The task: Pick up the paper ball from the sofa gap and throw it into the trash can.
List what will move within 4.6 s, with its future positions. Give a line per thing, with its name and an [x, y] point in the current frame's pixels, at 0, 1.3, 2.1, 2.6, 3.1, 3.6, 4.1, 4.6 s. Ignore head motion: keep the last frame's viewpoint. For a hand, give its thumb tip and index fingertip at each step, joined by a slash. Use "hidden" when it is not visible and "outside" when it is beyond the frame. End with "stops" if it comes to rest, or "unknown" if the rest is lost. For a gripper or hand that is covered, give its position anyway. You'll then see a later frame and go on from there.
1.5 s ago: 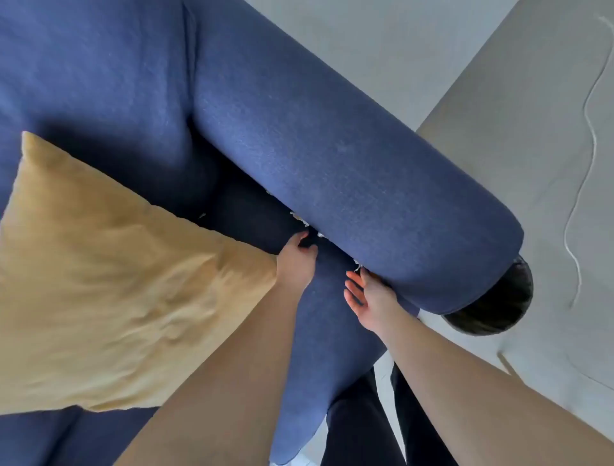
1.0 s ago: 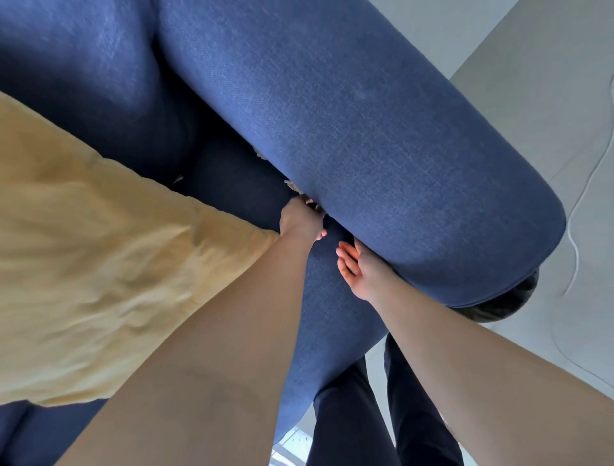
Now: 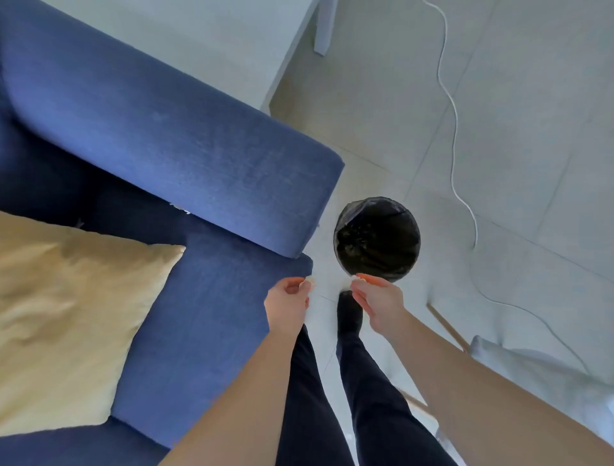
white paper ball: [354, 279] [371, 239] [371, 239] [371, 239] [371, 239] [371, 239] [371, 239] hidden
white paper ball: [308, 280] [366, 245] stops
white paper ball: [180, 208] [180, 208] [180, 208] [181, 208] [182, 207] [237, 257] [369, 285] [391, 238]
white paper ball: [144, 187] [144, 187] [144, 187] [147, 186] [149, 191] [191, 232] [301, 288] [380, 266]
left hand: [309, 281]/[309, 284] [256, 273]/[265, 280] [140, 198]/[135, 191] [149, 186]/[147, 184] [151, 189]/[150, 191] [194, 230]/[189, 232] [303, 286]/[300, 287] [374, 279]/[370, 269]
right hand: [351, 284]/[354, 278] [313, 279]/[315, 282] [169, 212]/[189, 212] unknown

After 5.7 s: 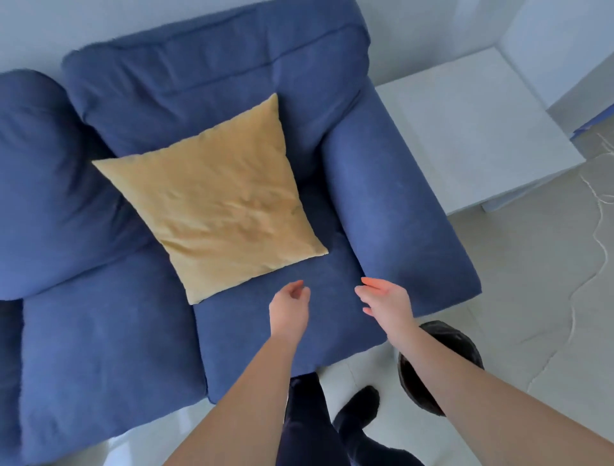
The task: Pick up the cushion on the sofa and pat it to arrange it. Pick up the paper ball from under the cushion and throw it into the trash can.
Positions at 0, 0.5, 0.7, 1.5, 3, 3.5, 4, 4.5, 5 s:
yellow cushion: [221, 202] [221, 202] [221, 202] [242, 219] [273, 303] [264, 294] stops
white paper ball: hidden hidden hidden hidden [234, 205] [234, 205] [232, 205] [231, 204] [252, 203]
left hand: [303, 288]/[301, 279] [180, 249]/[170, 251] [158, 232]/[144, 241] [176, 237]/[169, 244] [197, 292]/[176, 296] [195, 221]/[190, 219] [214, 206]/[214, 210] [213, 204]/[217, 209] [222, 211]/[221, 212]
right hand: [361, 291]/[361, 278] [271, 209]/[302, 199] [253, 194]/[287, 181] [250, 202]/[264, 190] [294, 258]/[315, 237] [233, 207]/[245, 201] [229, 206]/[231, 203] [227, 208]/[228, 207] [246, 206]/[249, 201]

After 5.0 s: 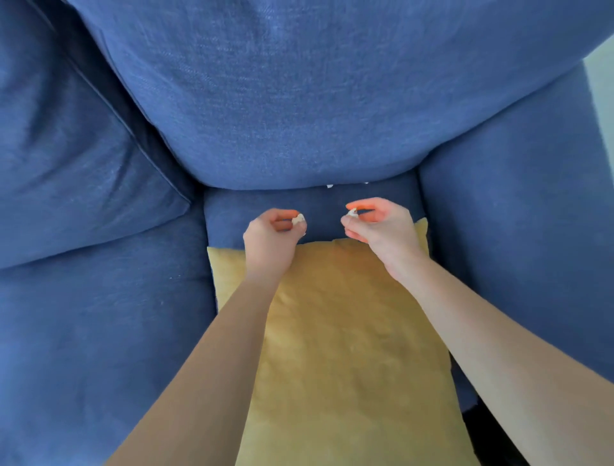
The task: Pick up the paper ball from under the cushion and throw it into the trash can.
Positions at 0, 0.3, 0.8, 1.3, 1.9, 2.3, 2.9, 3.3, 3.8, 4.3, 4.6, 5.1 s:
white paper ball: [298, 220] [363, 262] [539, 445] outside hidden hidden hidden hidden hidden hidden hidden hidden
white paper ball: [352, 213] [421, 267] [607, 448] outside hidden hidden hidden hidden hidden hidden hidden hidden
white paper ball: [330, 185] [330, 185] [330, 185] [330, 185] [330, 185] [330, 185] [330, 185] [330, 185] [334, 186] [338, 188] [344, 199] [428, 265]
white paper ball: [366, 183] [366, 183] [366, 183] [366, 183] [366, 183] [366, 183] [366, 183] [366, 183] [363, 185] [359, 187] [387, 191] [474, 274]
left hand: [302, 217]/[297, 215] [369, 260]/[362, 258] [542, 444]/[542, 442] outside outside/[530, 452] [543, 444]/[524, 411] [416, 298]/[401, 276] [343, 213]/[327, 205] [340, 184]/[335, 191] [338, 186]/[336, 192] [350, 199]/[346, 197] [441, 267]/[429, 260]
right hand: [345, 221]/[348, 209] [420, 276]/[420, 263] [612, 461]/[610, 450] outside outside outside/[573, 463] [482, 334]/[480, 308] [398, 215]/[405, 204] [357, 185]/[365, 180] [358, 189]/[366, 188] [386, 192]/[388, 190] [477, 280]/[476, 269]

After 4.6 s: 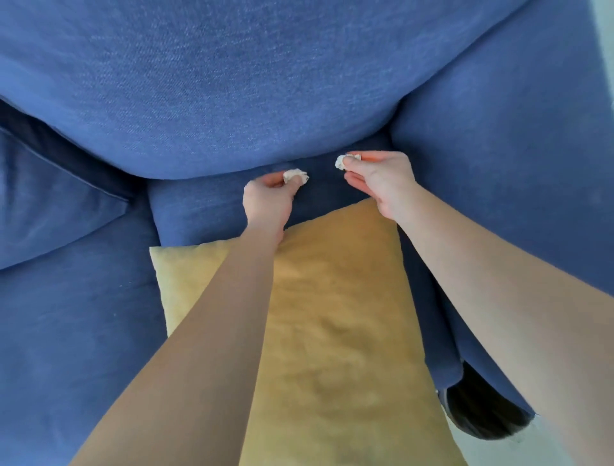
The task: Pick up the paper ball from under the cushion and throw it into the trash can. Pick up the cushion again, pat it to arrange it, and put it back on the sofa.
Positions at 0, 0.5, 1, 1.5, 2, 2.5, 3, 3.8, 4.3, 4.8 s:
yellow cushion: [307, 331] [307, 331] [307, 331] [307, 331] [307, 331] [307, 331] [307, 331] [308, 351] [317, 354] [298, 313]
white paper ball: [296, 177] [392, 253] [545, 444] outside hidden hidden hidden hidden hidden hidden
white paper ball: [346, 161] [445, 256] [603, 457] outside hidden hidden hidden hidden hidden hidden
left hand: [301, 176]/[296, 175] [402, 253]/[389, 245] [555, 448]/[547, 439] outside/[560, 465] outside/[538, 445] outside/[543, 444] [452, 438]/[423, 393] [204, 350]/[186, 354] [215, 361]/[205, 366] [156, 395]/[151, 374]
right hand: [343, 163]/[347, 159] [446, 264]/[446, 250] outside/[605, 455] outside outside outside [520, 455]/[508, 407] [350, 315]/[398, 283] [353, 318]/[393, 290] [381, 333]/[433, 261]

